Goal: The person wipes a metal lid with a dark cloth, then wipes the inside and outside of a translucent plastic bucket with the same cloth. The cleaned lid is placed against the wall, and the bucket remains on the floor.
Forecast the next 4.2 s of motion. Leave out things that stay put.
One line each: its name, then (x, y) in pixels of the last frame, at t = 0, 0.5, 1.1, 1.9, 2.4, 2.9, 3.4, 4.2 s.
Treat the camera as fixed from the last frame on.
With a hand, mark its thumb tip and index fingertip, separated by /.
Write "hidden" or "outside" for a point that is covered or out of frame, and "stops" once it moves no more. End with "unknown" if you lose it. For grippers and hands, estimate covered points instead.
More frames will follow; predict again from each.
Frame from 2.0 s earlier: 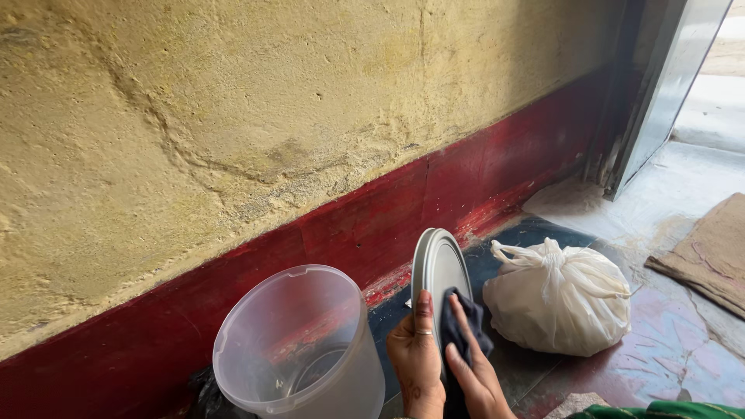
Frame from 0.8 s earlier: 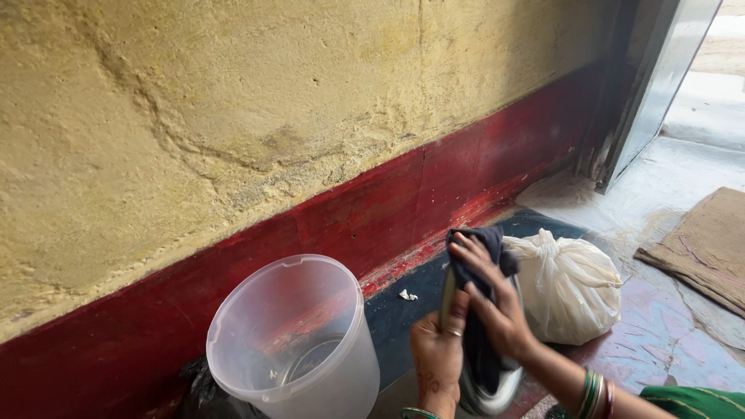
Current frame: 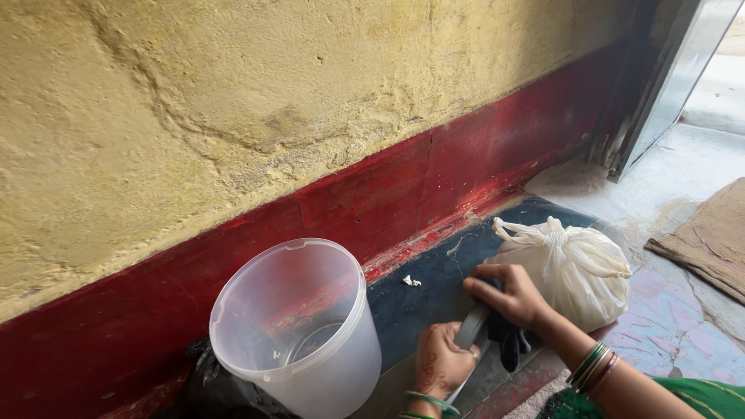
round gray lid: (471, 341) (458, 347) (466, 344) (491, 341) (469, 362) (477, 332) (487, 331) (485, 333)
dark cloth: (506, 332) (507, 320) (512, 322) (524, 320) (528, 349) (510, 319) (529, 316) (530, 328)
left hand: (475, 345)/(473, 343) (445, 356)/(431, 337) (464, 344)/(447, 337) (493, 325)/(484, 314) (447, 370)/(437, 361) (482, 323)/(468, 314) (486, 333)/(470, 322) (479, 329)/(461, 326)
right hand: (469, 285)/(474, 286) (474, 267)/(482, 276) (482, 263)/(482, 280) (469, 269)/(478, 267) (507, 278)/(504, 294) (473, 258)/(479, 268) (494, 252)/(497, 258) (518, 256)/(511, 271)

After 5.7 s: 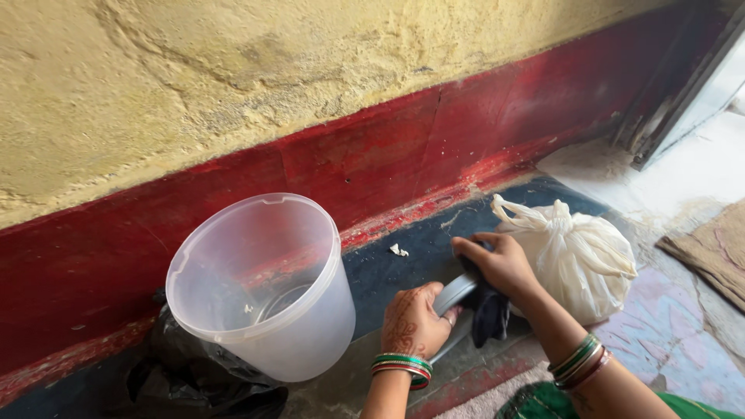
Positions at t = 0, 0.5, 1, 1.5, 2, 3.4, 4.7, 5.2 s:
round gray lid: (454, 314) (440, 329) (441, 322) (450, 332) (461, 306) (450, 334) (434, 308) (435, 321)
dark cloth: (488, 307) (462, 297) (465, 321) (457, 319) (478, 310) (475, 319) (432, 331) (453, 365)
left hand: (460, 310)/(444, 299) (444, 316)/(430, 310) (435, 326)/(422, 317) (453, 328)/(443, 305) (449, 322)/(442, 313) (451, 334)/(441, 317) (410, 284)/(411, 318) (406, 288)/(412, 314)
right hand: (459, 241)/(464, 253) (477, 254)/(451, 249) (480, 268)/(470, 258) (456, 280)/(454, 282) (504, 248)/(490, 249) (478, 264)/(475, 264) (432, 294)/(441, 263) (453, 326)/(470, 321)

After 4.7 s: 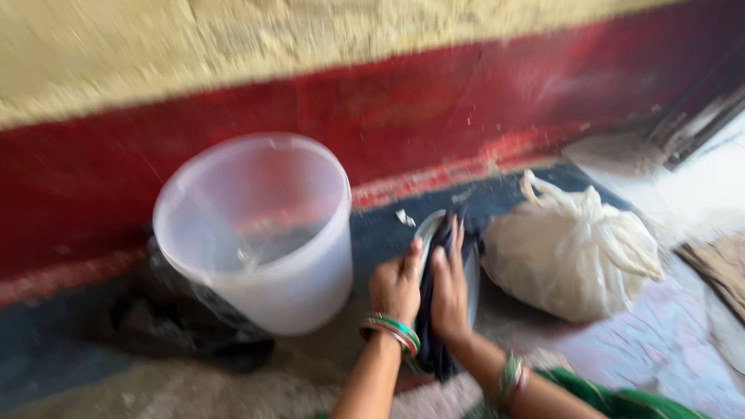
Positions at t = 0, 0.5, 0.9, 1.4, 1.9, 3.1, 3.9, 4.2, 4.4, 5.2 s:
round gray lid: (440, 274) (439, 287) (461, 250) (443, 273) (454, 255) (453, 268) (440, 277) (441, 264) (444, 261) (476, 292)
dark cloth: (435, 297) (448, 331) (475, 267) (451, 313) (468, 273) (512, 276) (458, 273) (453, 297) (456, 256) (497, 301)
knotted white plastic bag: (568, 254) (568, 254) (568, 254) (568, 254) (568, 254) (622, 231) (629, 225) stops
left hand: (419, 245)/(413, 280) (413, 248)/(415, 276) (461, 237)/(454, 262) (423, 231)/(421, 264) (453, 232)/(446, 256) (426, 231)/(433, 263) (424, 237)/(420, 277) (422, 234)/(423, 263) (437, 233)/(436, 262) (469, 292)/(450, 310)
right hand: (442, 259)/(455, 227) (455, 293)/(471, 290) (476, 251)/(483, 227) (459, 282)/(468, 280) (477, 240)/(485, 216) (546, 243)/(530, 237) (465, 240)/(473, 223) (457, 276)/(465, 268) (458, 250)/(466, 218) (538, 240)/(520, 240)

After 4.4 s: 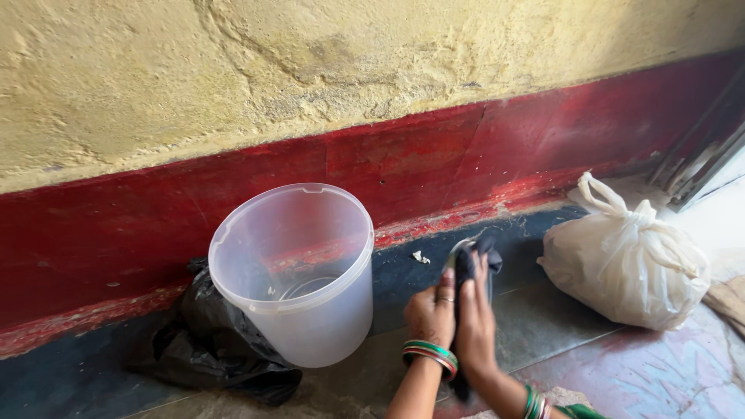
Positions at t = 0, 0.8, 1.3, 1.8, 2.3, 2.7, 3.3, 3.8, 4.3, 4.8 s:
round gray lid: (459, 297) (489, 328) (479, 330) (474, 316) (497, 311) (468, 310) (445, 313) (467, 292) (458, 303) (467, 280)
dark cloth: (469, 291) (510, 339) (511, 303) (499, 306) (564, 266) (524, 287) (441, 330) (476, 296) (460, 337) (483, 285)
left hand: (451, 271)/(450, 299) (483, 325)/(466, 344) (477, 328)/(472, 310) (473, 320)/(466, 316) (400, 277)/(400, 288) (407, 275)/(403, 275) (411, 270)/(400, 262) (470, 292)/(452, 267) (448, 274)/(426, 259) (476, 280)/(455, 258)
right hand: (471, 285)/(476, 256) (545, 279)/(529, 279) (490, 266)/(500, 274) (507, 244)/(503, 255) (591, 270)/(573, 266) (542, 243)/(524, 249) (418, 346)/(417, 311) (469, 293)/(475, 276) (434, 345)/(449, 321) (474, 281)/(487, 262)

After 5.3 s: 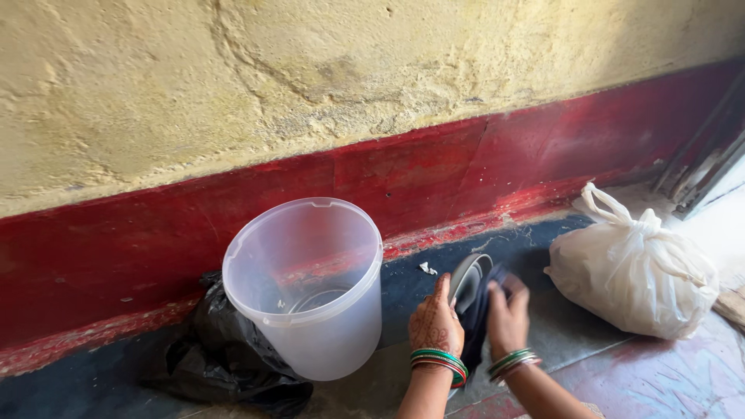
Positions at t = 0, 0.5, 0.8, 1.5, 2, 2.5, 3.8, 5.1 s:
round gray lid: (467, 300) (460, 322) (468, 313) (481, 325) (464, 322) (484, 307) (472, 318) (449, 199)
dark cloth: (482, 312) (466, 306) (485, 308) (508, 305) (467, 293) (489, 322) (495, 318) (510, 249)
left hand: (449, 308)/(444, 274) (459, 315)/(456, 295) (462, 320)/(459, 300) (469, 317)/(449, 295) (456, 310)/(451, 291) (462, 326)/(453, 301) (431, 317)/(414, 310) (392, 222)/(384, 212)
right hand: (495, 285)/(504, 277) (466, 307)/(459, 273) (487, 290)/(485, 264) (516, 272)/(521, 259) (469, 286)/(461, 263) (513, 279)/(510, 271) (514, 284)/(517, 278) (544, 243)/(533, 235)

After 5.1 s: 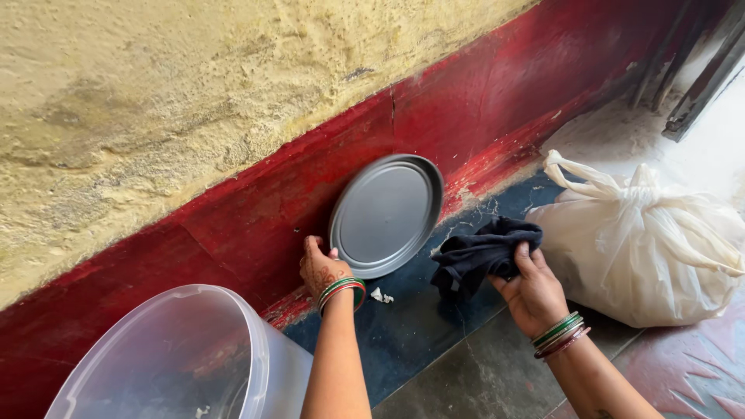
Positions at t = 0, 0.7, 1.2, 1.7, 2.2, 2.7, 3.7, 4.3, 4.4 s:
round gray lid: (387, 216) (390, 254) stops
dark cloth: (483, 256) (497, 259) (347, 286) (300, 406) outside (342, 404) hidden (326, 417) (348, 369)
translucent plastic bucket: (180, 367) (180, 367) (307, 361) (300, 378) outside outside outside outside outside
left hand: (330, 251)/(319, 241) (367, 255)/(354, 239) (226, 306)/(228, 297) (209, 373)/(199, 356) outside outside/(220, 407) outside outside outside/(227, 400)
right hand: (525, 241)/(509, 229) (553, 244)/(528, 227) (352, 258)/(365, 213) outside/(288, 374) (294, 389)/(327, 343) (329, 389)/(365, 378) (303, 394)/(297, 385) (306, 361)/(307, 344) (343, 363)/(355, 349)

